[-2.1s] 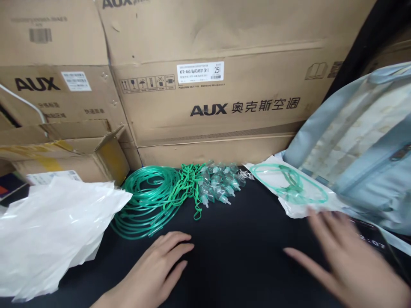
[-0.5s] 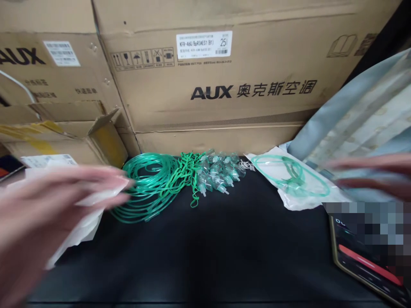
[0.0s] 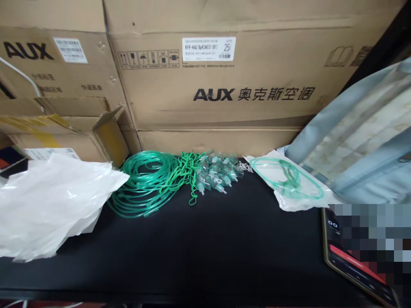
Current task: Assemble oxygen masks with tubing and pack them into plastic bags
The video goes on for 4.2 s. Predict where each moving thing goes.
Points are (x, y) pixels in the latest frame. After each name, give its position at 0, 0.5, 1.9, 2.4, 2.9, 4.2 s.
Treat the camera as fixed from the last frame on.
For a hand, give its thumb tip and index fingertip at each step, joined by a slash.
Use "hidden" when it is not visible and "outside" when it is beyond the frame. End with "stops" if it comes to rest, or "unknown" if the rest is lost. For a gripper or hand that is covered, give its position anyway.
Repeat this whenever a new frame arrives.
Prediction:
clear green oxygen mask: (215, 181) (215, 181) (215, 181) (217, 185) (217, 195) (205, 213)
right hand: (284, 225)/(287, 190) (230, 228)/(217, 193) (220, 223)/(211, 210) (226, 182)/(221, 178) (227, 186)/(221, 181) (246, 172)/(250, 167)

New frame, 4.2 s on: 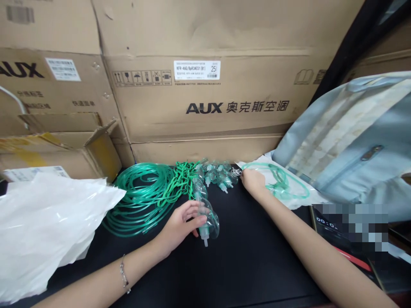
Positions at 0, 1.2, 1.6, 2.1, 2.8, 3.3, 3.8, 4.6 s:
clear green oxygen mask: (206, 222) (194, 221) (198, 218) (204, 217) stops
small metal nose clip strip: hidden (208, 193) (206, 199) (207, 205) (204, 205) stops
left hand: (209, 216)/(207, 207) (206, 213)/(201, 207) (209, 218)/(193, 212) (208, 216)/(209, 214) (208, 218)/(211, 215) (202, 209)/(210, 215) (202, 209)/(211, 215) (200, 207)/(209, 212)
right hand: (239, 177)/(243, 172) (215, 195)/(212, 191) (213, 199)/(211, 194) (210, 202)/(209, 200) (207, 203)/(208, 205) (206, 204)/(208, 207) (204, 209)/(209, 210) (208, 205)/(211, 208)

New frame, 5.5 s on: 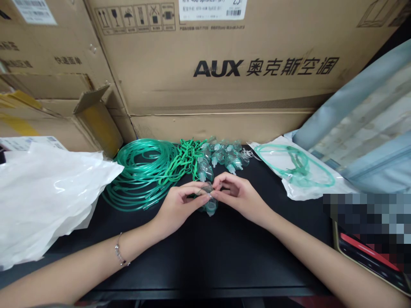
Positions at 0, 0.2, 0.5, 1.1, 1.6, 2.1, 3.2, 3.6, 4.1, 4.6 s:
clear green oxygen mask: (209, 202) (209, 202) (209, 203) (206, 205) (205, 205) (208, 205) (212, 203) (214, 206) (214, 209) (214, 210)
left hand: (210, 197)/(212, 201) (210, 198)/(211, 203) (211, 201)/(211, 202) (210, 197)/(209, 198) (208, 197)/(207, 197) (209, 198)/(205, 201) (206, 192)/(207, 180) (207, 194)/(206, 183) (209, 196)/(209, 185) (209, 196)/(210, 187)
right hand: (211, 195)/(214, 190) (212, 195)/(211, 186) (214, 193)/(206, 187) (211, 193)/(206, 185) (210, 195)/(212, 192) (214, 194)/(217, 196) (217, 193)/(217, 192) (213, 198)/(221, 196) (210, 203)/(221, 200) (209, 204)/(220, 203)

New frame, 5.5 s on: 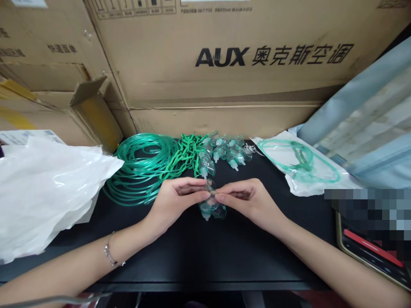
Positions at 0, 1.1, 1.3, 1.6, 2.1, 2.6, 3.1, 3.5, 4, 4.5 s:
clear green oxygen mask: (211, 204) (212, 209) (215, 214) (219, 220) (220, 223) (219, 213) (218, 217) (216, 215) (211, 194) (214, 199)
small metal nose clip strip: (213, 194) (214, 197) (213, 199) (215, 208) (216, 206) (213, 198) (215, 209) (213, 204) (208, 187) (210, 195)
left hand: (211, 195)/(210, 182) (212, 196)/(211, 184) (212, 201)/(204, 191) (215, 210)/(202, 201) (216, 209)/(209, 207) (214, 206)/(204, 206) (217, 218)/(204, 215) (215, 211)/(200, 211) (207, 195)/(191, 198) (211, 203)/(196, 204)
right hand: (214, 200)/(208, 197) (216, 199)/(212, 199) (216, 199)/(212, 199) (215, 206)/(214, 208) (214, 207)/(215, 208) (215, 200)/(216, 206) (212, 210)/(217, 212) (214, 204)/(210, 207) (213, 200)/(207, 177) (217, 199)/(206, 190)

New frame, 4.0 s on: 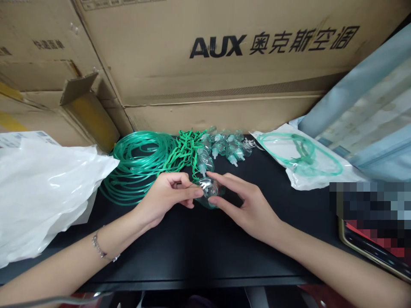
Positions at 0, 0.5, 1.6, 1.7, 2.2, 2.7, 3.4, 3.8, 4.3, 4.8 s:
clear green oxygen mask: (209, 192) (211, 196) (212, 197) (212, 197) (212, 201) (212, 197) (209, 199) (213, 205) stops
small metal nose clip strip: (205, 184) (208, 193) (213, 198) (212, 197) (209, 195) (210, 195) (210, 198) stops
left hand: (205, 192)/(188, 196) (208, 200)/(193, 202) (213, 200)/(197, 203) (213, 199)/(199, 201) (208, 196)/(201, 200) (208, 196)/(206, 196) (208, 198)/(204, 202) (210, 202)/(209, 203) (211, 201)/(212, 202) (210, 199)/(213, 206)
right hand: (211, 198)/(204, 174) (214, 197)/(203, 188) (214, 196)/(201, 196) (215, 196)/(201, 192) (213, 195)/(211, 192) (216, 194)/(211, 195) (215, 202)/(211, 189) (214, 199)/(213, 189) (213, 195)/(214, 188) (212, 198)/(213, 192)

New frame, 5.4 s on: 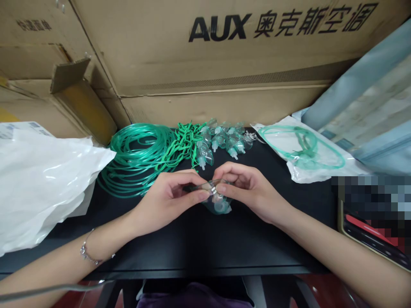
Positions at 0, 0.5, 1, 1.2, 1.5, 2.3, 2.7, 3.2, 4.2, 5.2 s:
clear green oxygen mask: (217, 198) (218, 188) (218, 188) (218, 193) (217, 193) (219, 198) (217, 190) (214, 196) (212, 192) (209, 185)
small metal nose clip strip: (213, 190) (216, 179) (214, 180) (214, 184) (213, 185) (215, 190) (216, 180) (213, 181) (212, 181) (205, 177)
left hand: (209, 194)/(212, 197) (207, 195)/(214, 184) (207, 194)/(209, 187) (209, 199)/(210, 197) (208, 198)/(209, 194) (210, 204)/(209, 202) (204, 188)/(207, 181) (205, 186)/(207, 178) (212, 188)/(212, 180) (191, 227)/(200, 193)
right hand: (215, 187)/(215, 183) (220, 173)/(217, 170) (219, 171)/(214, 168) (214, 175)/(209, 173) (215, 175)/(210, 174) (219, 178)/(214, 180) (227, 172)/(221, 171) (219, 182)/(219, 185) (214, 192)/(212, 186) (235, 210)/(223, 184)

